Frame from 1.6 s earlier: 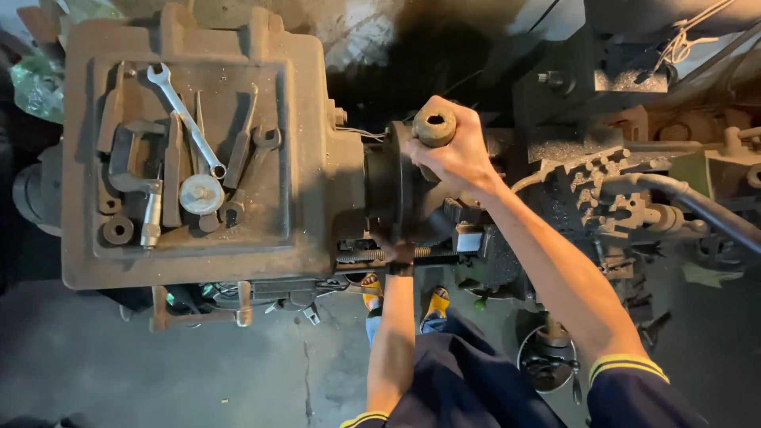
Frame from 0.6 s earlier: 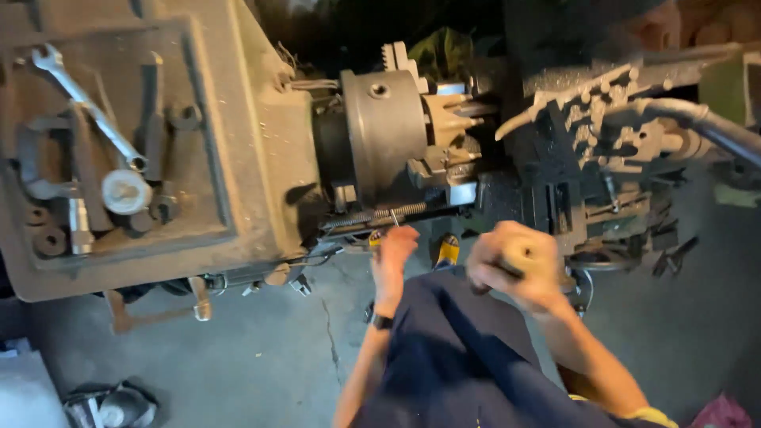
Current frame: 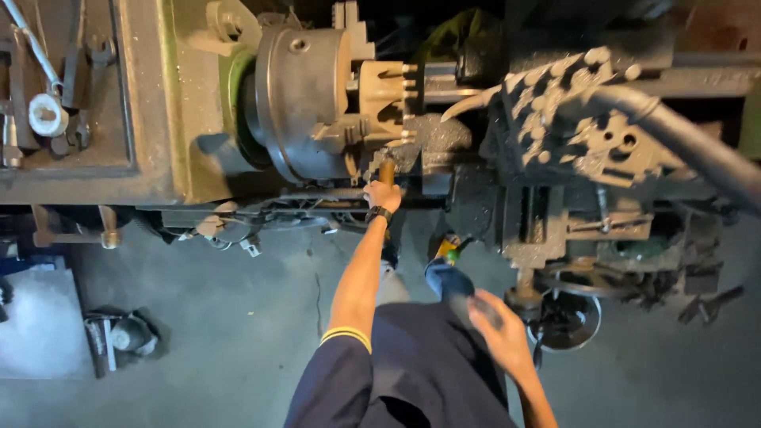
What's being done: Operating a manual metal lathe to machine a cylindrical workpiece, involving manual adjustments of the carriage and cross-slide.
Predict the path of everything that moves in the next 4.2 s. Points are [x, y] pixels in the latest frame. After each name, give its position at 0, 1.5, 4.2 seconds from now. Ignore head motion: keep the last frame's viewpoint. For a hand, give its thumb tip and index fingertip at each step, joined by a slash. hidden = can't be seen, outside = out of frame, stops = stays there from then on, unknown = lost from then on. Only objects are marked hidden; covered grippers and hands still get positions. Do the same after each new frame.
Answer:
lathe carriage with tool post: [568, 117] [568, 117] [477, 103]
large carriage handwheel: [589, 283] [589, 283] [561, 272]
left hand: [396, 184]/[378, 186] [305, 234]/[326, 238] [542, 337]/[530, 327]
right hand: [474, 310]/[476, 291] [508, 307]/[509, 295] [591, 291]/[600, 297]

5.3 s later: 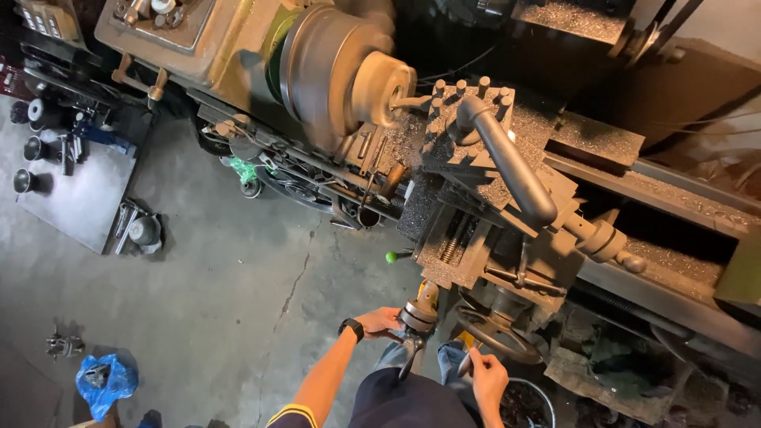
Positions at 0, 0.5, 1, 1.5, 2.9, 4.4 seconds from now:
lathe carriage with tool post: [470, 131] [469, 130] [467, 128] [466, 133] [457, 122] [456, 122]
left hand: [406, 328]/[417, 318] [407, 328]/[414, 319] [410, 338]/[413, 314] [415, 338]/[415, 320] [501, 354]/[477, 337] [512, 359]/[492, 330]
right hand: [473, 351]/[470, 372] [455, 336]/[456, 355] [449, 323]/[444, 350] [453, 323]/[453, 341] [526, 340]/[523, 338] [537, 341]/[534, 346]

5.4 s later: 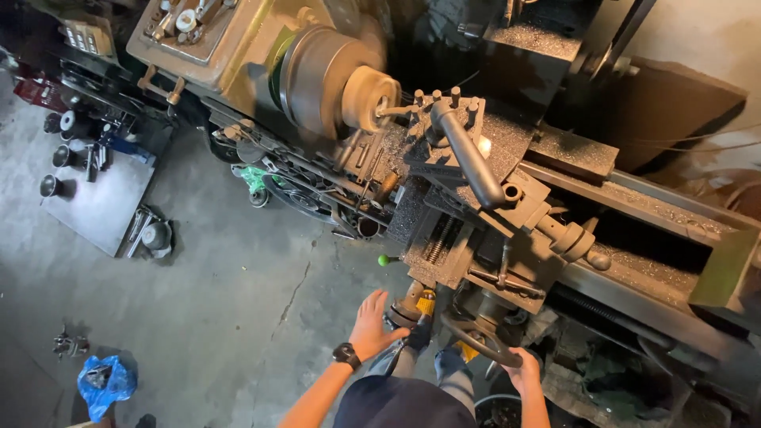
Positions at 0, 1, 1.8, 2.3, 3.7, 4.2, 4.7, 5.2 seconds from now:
left hand: [410, 332]/[392, 296] [414, 341]/[402, 311] [472, 332]/[461, 337] [461, 323]/[457, 324] [477, 326]/[443, 316] [459, 320]/[436, 311] [450, 314]/[448, 318] [460, 318]/[441, 315]
right hand: [511, 347]/[512, 349] [496, 348]/[504, 339] [472, 340]/[498, 336] [504, 358]/[504, 352] [484, 348]/[501, 368] [506, 353]/[516, 342] [502, 354]/[505, 355] [488, 347]/[502, 357]

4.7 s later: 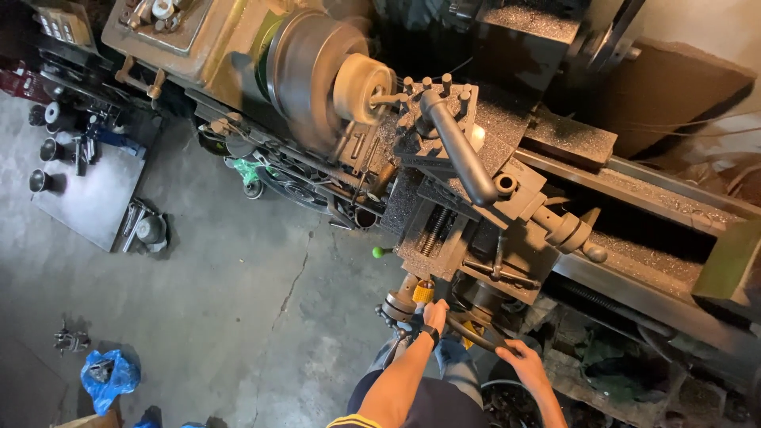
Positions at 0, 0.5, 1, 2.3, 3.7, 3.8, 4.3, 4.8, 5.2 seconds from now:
left hand: [445, 305]/[442, 309] [454, 311]/[435, 307] [434, 328]/[436, 321] [405, 340]/[385, 296] [404, 341]/[385, 297] [405, 341]/[385, 297] [403, 342]/[386, 297] [403, 335]/[394, 297] [404, 335]/[394, 300]
right hand: [496, 345]/[499, 345] [481, 339]/[496, 347] [468, 333]/[497, 340] [442, 318]/[464, 338] [451, 316]/[455, 324] [451, 316]/[456, 323] [472, 334]/[496, 345] [464, 327]/[490, 337] [461, 325]/[484, 338]

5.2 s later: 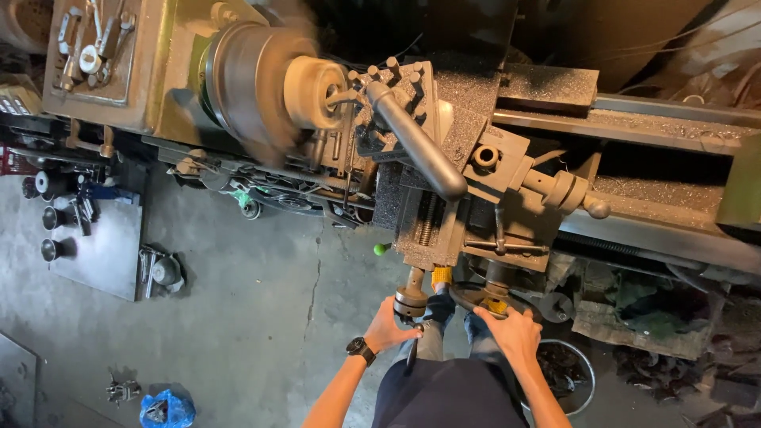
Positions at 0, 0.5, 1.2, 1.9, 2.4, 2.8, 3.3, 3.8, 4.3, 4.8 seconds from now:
lathe carriage with tool post: [395, 111] [395, 110] [394, 110] [395, 108] [398, 107] [397, 107] [409, 105] [412, 98] stops
left hand: [420, 332]/[404, 297] [421, 333]/[405, 297] [421, 334]/[403, 302] [423, 336]/[403, 302] [421, 333]/[401, 304] [428, 335]/[395, 284] [486, 317]/[475, 301] [502, 323]/[487, 302] [524, 325]/[494, 301] [495, 324]/[475, 309]
right hand: [477, 309]/[505, 315] [471, 308]/[501, 320] [461, 306]/[490, 325] [455, 303]/[485, 324] [513, 299]/[520, 310] [521, 311]/[523, 300] [528, 304]/[537, 298] [529, 300]/[535, 304] [523, 306]/[526, 297] [529, 305]/[534, 296]

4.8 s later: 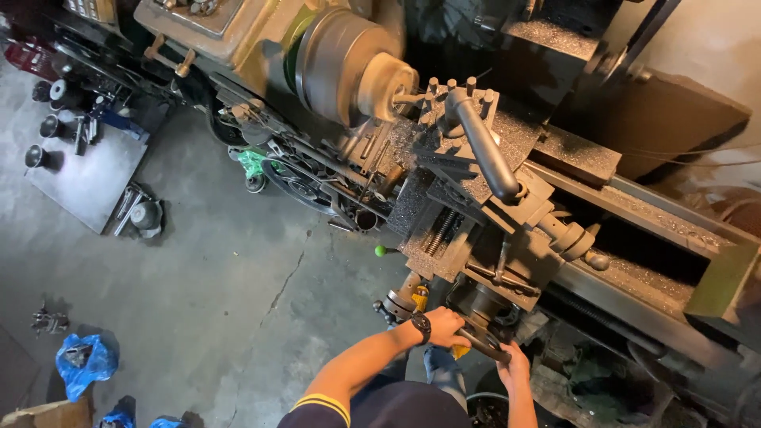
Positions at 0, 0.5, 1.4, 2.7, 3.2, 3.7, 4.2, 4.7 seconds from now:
left hand: [471, 346]/[455, 329] [489, 355]/[472, 334] [469, 346]/[453, 330] [469, 347]/[452, 331] [493, 362]/[482, 342] [407, 330]/[391, 287] [407, 336]/[387, 310] [408, 337]/[384, 311]
right hand: [501, 343]/[507, 337] [512, 342]/[509, 349] [503, 341]/[501, 339] [501, 342]/[503, 345] [496, 345]/[507, 341] [502, 336]/[502, 338] [492, 350]/[492, 351] [482, 340]/[490, 349]

